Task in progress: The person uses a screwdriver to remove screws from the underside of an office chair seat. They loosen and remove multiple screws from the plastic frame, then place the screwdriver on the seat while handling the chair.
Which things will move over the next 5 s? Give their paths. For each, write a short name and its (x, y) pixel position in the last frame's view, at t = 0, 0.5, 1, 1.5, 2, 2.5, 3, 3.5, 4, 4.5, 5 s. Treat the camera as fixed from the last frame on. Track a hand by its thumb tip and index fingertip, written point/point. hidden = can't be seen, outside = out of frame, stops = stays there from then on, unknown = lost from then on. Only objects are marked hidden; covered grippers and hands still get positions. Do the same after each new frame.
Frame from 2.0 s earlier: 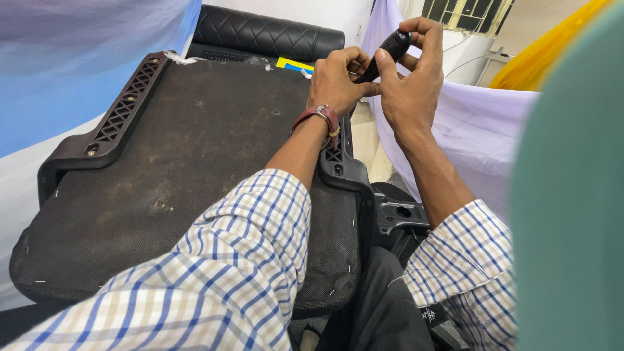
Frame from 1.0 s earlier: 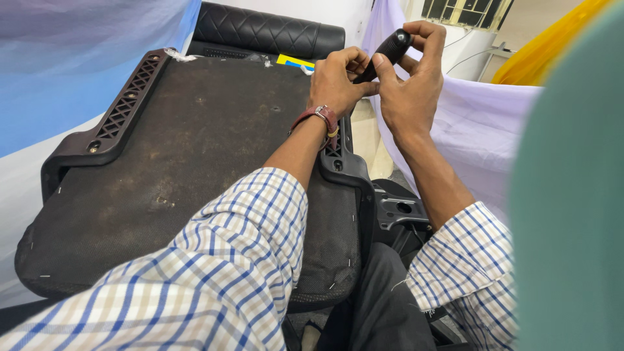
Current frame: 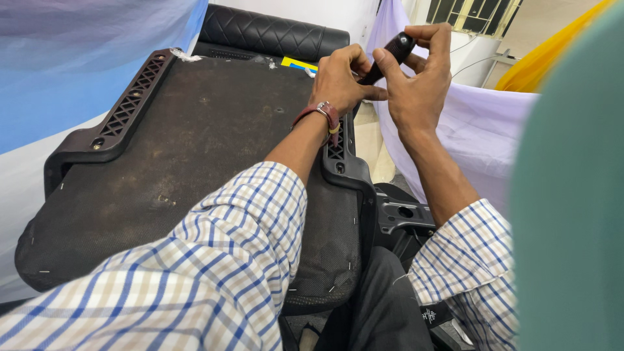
black-handled screwdriver: (384, 60) (370, 53) (373, 60) (368, 56) (363, 58) (364, 64) (365, 66) (362, 70) (375, 63) (375, 75) (366, 74)
left hand: (383, 94)/(367, 74) (377, 94)/(353, 74) (377, 89)/(364, 66) (368, 77)/(369, 51) (369, 78)/(377, 56) (371, 90)/(358, 69) (367, 93)/(357, 63) (374, 98)/(358, 68) (371, 97)/(359, 75) (356, 98)/(353, 83) (346, 108)/(345, 95)
right hand: (376, 54)/(408, 33) (371, 44)/(393, 17) (378, 43)/(387, 24) (375, 42)/(389, 20) (376, 48)/(395, 18) (366, 50)/(391, 22) (363, 50)/(385, 23) (365, 57)/(384, 29) (370, 58)/(395, 20) (366, 70)/(393, 32) (367, 73)/(403, 43)

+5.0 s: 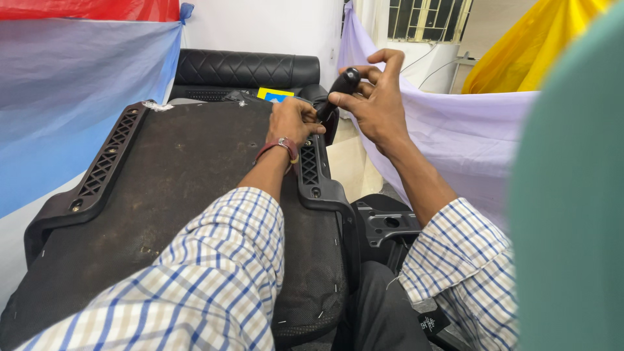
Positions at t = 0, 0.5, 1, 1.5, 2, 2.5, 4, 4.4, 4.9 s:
black-handled screwdriver: (332, 99) (352, 85) (373, 102) (375, 117) (378, 107) (382, 111) (346, 165) (390, 184) (460, 249)
left hand: (321, 131)/(318, 118) (312, 142)/(320, 134) (318, 146)/(311, 135) (314, 142)/(313, 136) (316, 140)/(310, 130) (317, 147)/(312, 136) (340, 145)/(339, 141) (386, 170)/(381, 165) (454, 229)/(453, 231)
right hand: (333, 99)/(363, 68) (356, 67)/(374, 40) (385, 84)/(408, 71) (399, 103)/(415, 103) (394, 91)/(417, 85) (401, 96)/(420, 94) (353, 137)/(352, 143) (397, 164)/(394, 168) (470, 230)/(466, 236)

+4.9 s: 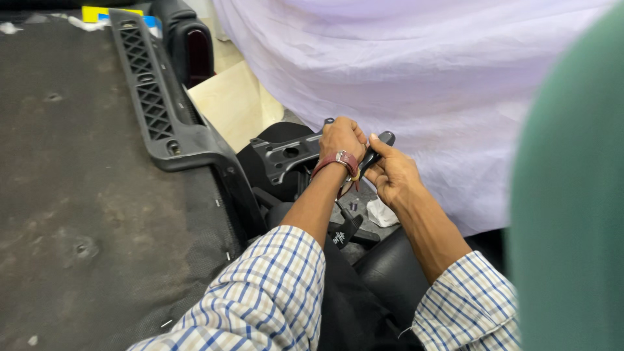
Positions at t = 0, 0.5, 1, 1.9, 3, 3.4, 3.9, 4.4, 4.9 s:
black-handled screwdriver: (371, 158) (438, 223) (446, 258) (411, 210) (243, 129) (173, 144) (116, 186) (161, 154) (175, 155)
black office chair: (39, 185) (39, 185) (39, 185) (39, 185) (39, 185) (39, 185) outside (25, 215) (47, 178)
left hand: (362, 140)/(361, 142) (432, 210)/(432, 206) (445, 250)/(453, 242) (410, 204)/(417, 192) (242, 101)/(235, 85) (160, 109)/(144, 92) (102, 181)/(65, 149) (140, 155)/(114, 134) (127, 138)/(111, 103)
right hand: (376, 136)/(374, 143) (445, 205)/(441, 210) (463, 234)/(464, 248) (419, 185)/(419, 192) (221, 75)/(234, 78) (114, 87)/(141, 99) (40, 171)/(83, 133) (96, 130)/(132, 98) (116, 130)/(146, 102)

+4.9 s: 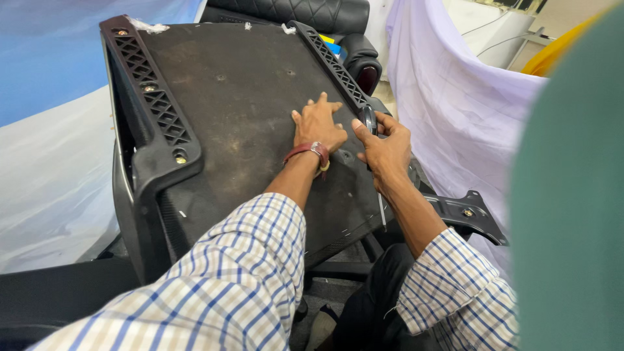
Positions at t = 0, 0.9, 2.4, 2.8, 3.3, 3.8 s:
black-handled screwdriver: (373, 151) (309, 171) (204, 73) (203, 78) (202, 86) (204, 80)
left hand: (338, 130)/(338, 106) (299, 170)/(283, 152) (178, 137)/(192, 124) (181, 139)/(192, 123) stops
right hand: (354, 123)/(370, 112) (284, 146)/(298, 134) (210, 38)/(219, 7) (197, 57)/(214, 17) (179, 76)/(225, 39) (176, 63)/(224, 31)

